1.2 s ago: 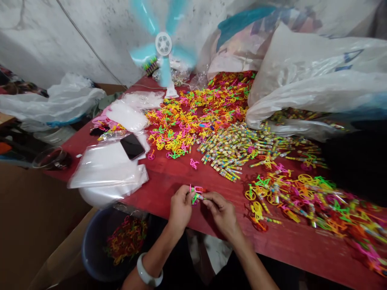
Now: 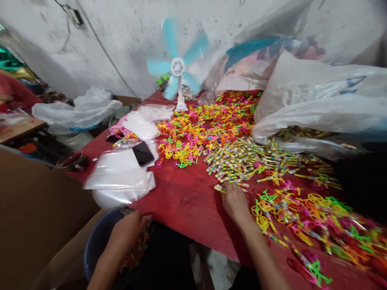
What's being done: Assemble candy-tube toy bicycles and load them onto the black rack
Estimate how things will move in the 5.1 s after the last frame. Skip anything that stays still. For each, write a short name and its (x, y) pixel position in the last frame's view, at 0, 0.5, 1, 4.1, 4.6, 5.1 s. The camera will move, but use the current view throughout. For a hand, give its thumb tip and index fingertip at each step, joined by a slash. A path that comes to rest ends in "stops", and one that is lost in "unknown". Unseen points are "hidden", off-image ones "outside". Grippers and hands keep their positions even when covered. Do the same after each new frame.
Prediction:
bunch of candy tubes: (220, 188) (252, 206) (281, 199) hidden hidden (246, 217)
left hand: (146, 217)/(143, 226) (184, 160)/(184, 152) (188, 173)/(189, 166) unknown
right hand: (226, 191)/(221, 187) (254, 209)/(248, 205) (274, 199)/(275, 196) unknown

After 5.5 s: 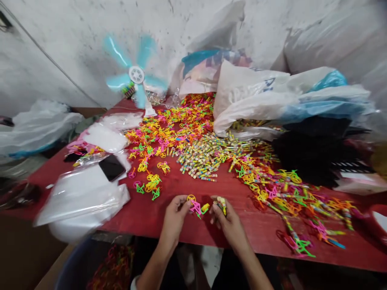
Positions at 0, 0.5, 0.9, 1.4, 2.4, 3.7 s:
bunch of candy tubes: (222, 205) (218, 209) (210, 209) (208, 211) (207, 214) (211, 183)
pink toy bicycle with yellow wheels: (196, 207) (189, 202) (197, 211) (193, 210) (194, 209) hidden
left hand: (194, 200)/(192, 200) (188, 205)/(190, 201) (192, 216)/(194, 209) (194, 208)/(194, 212) (191, 208)/(193, 215) (163, 192)/(166, 183)
right hand: (212, 204)/(209, 199) (208, 207)/(205, 208) (199, 210)/(199, 211) (200, 213)/(201, 209) (200, 213)/(200, 212) (213, 184)/(210, 179)

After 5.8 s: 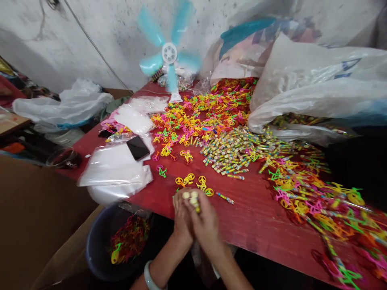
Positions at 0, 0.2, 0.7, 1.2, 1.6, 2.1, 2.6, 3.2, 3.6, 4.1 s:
bunch of candy tubes: (193, 200) (227, 193) (180, 193) (202, 184) (213, 183) (212, 184) (214, 184) (214, 184) (250, 195) (234, 203)
orange toy bicycle with yellow wheels: (185, 181) (185, 181) (173, 192) (195, 184) (205, 183) (205, 183) (205, 183) (205, 183) (205, 183) (201, 185)
left hand: (187, 199)/(190, 195) (180, 200)/(183, 195) (168, 199)/(171, 198) (134, 211)/(132, 215) (159, 174)/(162, 173) (169, 191)/(167, 178) (121, 229)/(126, 234) (176, 176)/(180, 170) (201, 184)/(208, 176) (205, 184)/(203, 189)
right hand: (196, 199)/(195, 194) (219, 193)/(218, 191) (186, 193)/(177, 189) (204, 187)/(198, 182) (214, 186)/(209, 179) (214, 186)/(209, 180) (214, 185)/(210, 178) (212, 183)/(209, 178) (239, 192)/(240, 189) (224, 198)/(223, 193)

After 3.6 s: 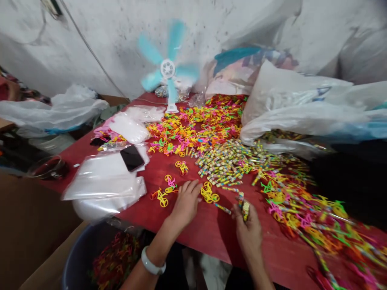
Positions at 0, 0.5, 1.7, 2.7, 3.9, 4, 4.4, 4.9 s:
bunch of candy tubes: (245, 209) (230, 218) hidden (226, 230) (261, 231) (290, 228) (225, 209) (240, 213)
orange toy bicycle with yellow wheels: (206, 193) (196, 198) (200, 214) (203, 213) (233, 207) (267, 202) (264, 210) (264, 210)
green toy bicycle with yellow wheels: (211, 193) (211, 193) (211, 193) (211, 193) (211, 193) (211, 193) (211, 193) (218, 212)
left hand: (196, 197)/(204, 188) (201, 198)/(199, 203) (204, 209)/(200, 211) (206, 210)/(201, 218) (207, 206)/(208, 206) (205, 202)/(207, 197) (200, 201)/(202, 192) (208, 219)/(215, 211)
right hand: (235, 206)/(236, 203) (220, 213)/(219, 207) unknown

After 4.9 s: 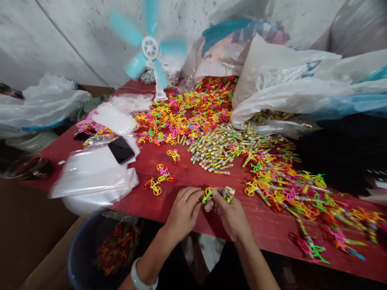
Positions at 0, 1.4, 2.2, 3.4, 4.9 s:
bunch of candy tubes: (229, 193) (211, 205) (263, 201) (189, 195) (204, 204)
green toy bicycle with yellow wheels: (207, 194) (197, 199) (249, 185) hidden hidden
pink toy bicycle with yellow wheels: (163, 172) (163, 172) (161, 171) (177, 192) (194, 200)
small red toy bicycle piece: (171, 179) (171, 179) hidden (157, 175) hidden
left hand: (198, 202)/(205, 194) (196, 196)/(190, 204) (181, 185)/(182, 181) (159, 176)/(159, 179) (195, 194)/(194, 199)
right hand: (213, 190)/(210, 194) (203, 203)/(201, 199) (247, 197)/(250, 187) (181, 193)/(179, 192) (205, 209)/(202, 205)

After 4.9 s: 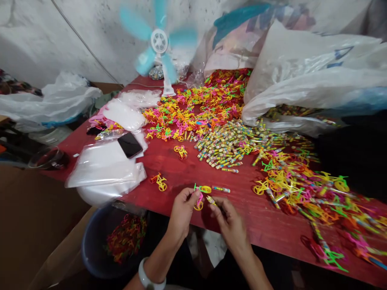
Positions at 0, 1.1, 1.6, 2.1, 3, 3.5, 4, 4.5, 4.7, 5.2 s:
red toy bicycle with yellow wheels: (159, 181) (159, 181) (161, 185) (182, 192) (197, 194) (197, 196) (206, 194) hidden hidden hidden
candy tube: (221, 189) (221, 189) (221, 189) (214, 197) (203, 201) (202, 199) (211, 199) hidden hidden hidden
yellow-wheeled toy bicycle: (180, 151) (180, 151) (180, 151) (180, 151) (180, 151) (180, 151) (180, 151) (186, 159) (184, 164) (178, 170)
candy tube: hidden hidden hidden hidden hidden hidden hidden (227, 170) (225, 176) (230, 187)
left hand: (203, 190)/(201, 195) (202, 195)/(201, 204) (154, 185)/(163, 179) (181, 192)/(180, 194) (194, 195)/(194, 194) (194, 196)/(194, 197) (199, 191)/(200, 190) (186, 163)/(187, 153) (179, 174)/(184, 167) (175, 176)/(180, 172)
right hand: (212, 206)/(209, 202) (206, 211)/(199, 204) (249, 193)/(248, 182) (214, 200)/(214, 198) (206, 205)/(200, 200) (205, 202)/(198, 198) (219, 199)/(212, 196) (239, 179)/(235, 168) (226, 175)/(223, 172) (230, 186)/(229, 185)

